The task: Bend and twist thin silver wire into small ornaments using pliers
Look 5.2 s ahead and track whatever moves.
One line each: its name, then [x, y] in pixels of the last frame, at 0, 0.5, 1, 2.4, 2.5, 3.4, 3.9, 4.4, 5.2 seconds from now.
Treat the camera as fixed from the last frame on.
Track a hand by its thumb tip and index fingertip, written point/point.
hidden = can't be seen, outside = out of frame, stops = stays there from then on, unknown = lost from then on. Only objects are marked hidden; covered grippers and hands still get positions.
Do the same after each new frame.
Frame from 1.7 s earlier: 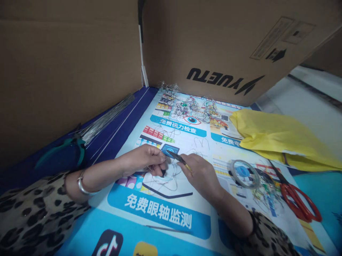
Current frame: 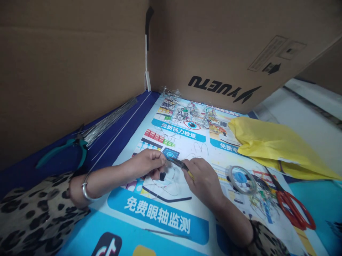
yellow-handled needle-nose pliers: [185, 167] [185, 169] [184, 168] [184, 170] [184, 171] [183, 173] [189, 174] stops
left hand: [169, 160]/[164, 168] [169, 160]/[163, 169] [169, 162]/[163, 170] [167, 164]/[163, 170] [167, 165]/[163, 170] [168, 169]/[164, 174] stops
right hand: [186, 170]/[183, 164] [187, 170]/[182, 163] [189, 168]/[183, 162] [182, 175]/[186, 175] [183, 175]/[187, 174] [181, 178]/[185, 178] [187, 177]/[190, 176] [186, 176]/[186, 172] [188, 177]/[189, 175]

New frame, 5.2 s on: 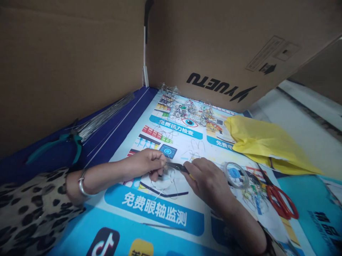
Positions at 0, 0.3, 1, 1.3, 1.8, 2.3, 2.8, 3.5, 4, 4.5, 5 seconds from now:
yellow-handled needle-nose pliers: [184, 169] [184, 170] [198, 167] [188, 169] [187, 168] [184, 168] [183, 170] [185, 172] [184, 172] [195, 168] [198, 167]
right hand: [186, 172]/[186, 171] [185, 173]/[185, 170] [196, 170]/[194, 164] [189, 171]/[189, 165] [188, 170]/[187, 165] [187, 171]/[186, 167] [182, 173]/[185, 174] [190, 175]/[190, 178] [187, 175]/[188, 178] [196, 171]/[197, 169] [198, 170]/[197, 166]

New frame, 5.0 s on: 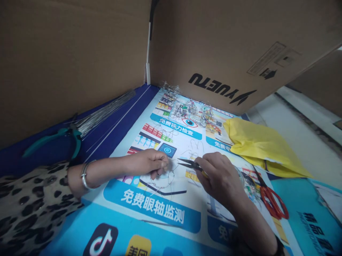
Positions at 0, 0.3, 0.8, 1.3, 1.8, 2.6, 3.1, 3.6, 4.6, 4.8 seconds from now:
yellow-handled needle-nose pliers: [197, 166] [199, 166] [186, 170] [186, 170] [185, 169] [194, 168] [192, 168] [184, 171] [190, 169] [183, 170]
right hand: [197, 169]/[196, 166] [196, 168]/[194, 165] [189, 172]/[188, 169] [190, 172]/[188, 170] [188, 171]/[187, 172] [194, 171]/[192, 165] [193, 170]/[190, 164] [189, 173]/[184, 166] [192, 172]/[190, 162] [187, 172]/[182, 163]

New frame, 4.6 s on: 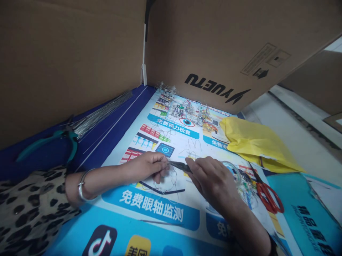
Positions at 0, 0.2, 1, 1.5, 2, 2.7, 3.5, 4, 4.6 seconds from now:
yellow-handled needle-nose pliers: [188, 169] [182, 169] [187, 168] [184, 168] stops
right hand: [190, 171]/[188, 161] [185, 171]/[180, 162] [191, 169]/[187, 164] [186, 170]/[183, 164] [187, 170]/[183, 165] [184, 171]/[181, 168] [186, 172]/[183, 170] [183, 172]/[180, 168] [185, 170]/[182, 167]

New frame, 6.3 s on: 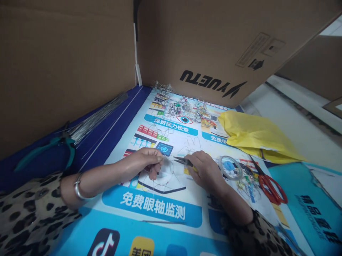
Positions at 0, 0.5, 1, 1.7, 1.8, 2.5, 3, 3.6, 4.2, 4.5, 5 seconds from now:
thin silver wire ornament: [164, 167] [165, 166] [165, 166] [166, 165] [166, 165] [171, 169] [171, 171] [172, 170] [176, 172] stops
left hand: [164, 158]/[160, 165] [165, 157]/[161, 164] [166, 158]/[162, 164] [166, 157]/[162, 163] [167, 157]/[163, 163] [168, 163]/[170, 162] [166, 164]/[170, 164] [175, 163]/[178, 159] [183, 163]/[185, 163] [183, 161]/[187, 167] [180, 160]/[182, 165]
right hand: [188, 166]/[184, 160] [187, 168]/[183, 163] [186, 166]/[183, 163] [184, 165]/[183, 161] [183, 165]/[182, 162] [192, 162]/[192, 157] [192, 162]/[192, 157] [191, 163]/[192, 159] [191, 163]/[192, 159] [192, 163]/[192, 159] [200, 163]/[196, 157]

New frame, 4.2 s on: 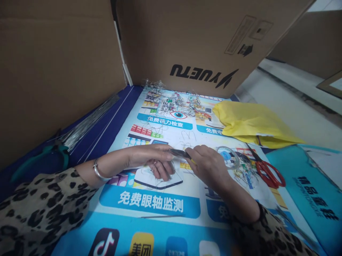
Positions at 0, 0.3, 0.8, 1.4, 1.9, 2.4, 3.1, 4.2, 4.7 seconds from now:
thin silver wire ornament: [170, 167] [170, 167] [173, 166] [172, 160] [171, 159] [171, 156] stops
left hand: [175, 158]/[179, 158] [174, 156]/[181, 162] [173, 156]/[177, 160] [172, 148]/[172, 156] [174, 152]/[168, 153] [173, 148]/[171, 146] [169, 146]/[168, 146] [175, 152]/[173, 152] [172, 149]/[172, 148]
right hand: [186, 157]/[187, 154] [187, 157]/[187, 154] [195, 156]/[190, 151] [193, 158]/[190, 153] [190, 160]/[189, 158] [188, 160]/[187, 155] [189, 160]/[188, 154] [190, 158]/[190, 149] [185, 162]/[188, 159]

